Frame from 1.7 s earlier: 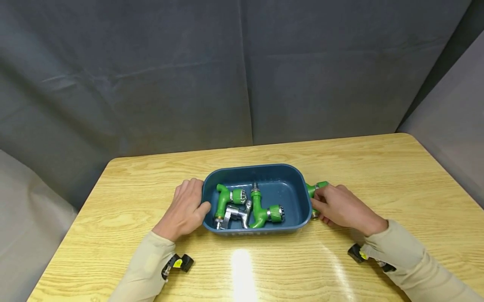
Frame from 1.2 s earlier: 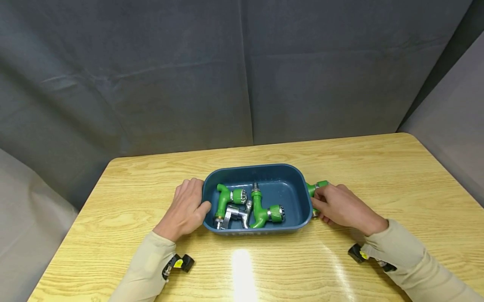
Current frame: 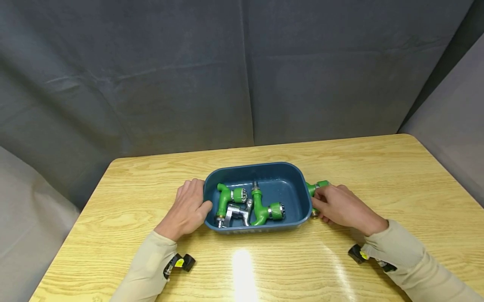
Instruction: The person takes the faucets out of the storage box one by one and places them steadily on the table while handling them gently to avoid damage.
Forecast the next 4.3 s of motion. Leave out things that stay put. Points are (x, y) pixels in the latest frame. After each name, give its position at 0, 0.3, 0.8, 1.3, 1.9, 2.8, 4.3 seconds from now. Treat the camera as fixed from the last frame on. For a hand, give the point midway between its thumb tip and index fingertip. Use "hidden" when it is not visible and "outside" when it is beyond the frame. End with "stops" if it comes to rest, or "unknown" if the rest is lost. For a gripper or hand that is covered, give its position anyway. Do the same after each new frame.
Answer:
right hand: (315, 205) (315, 204) (316, 203) (317, 203) (318, 204) (322, 192) (279, 192)

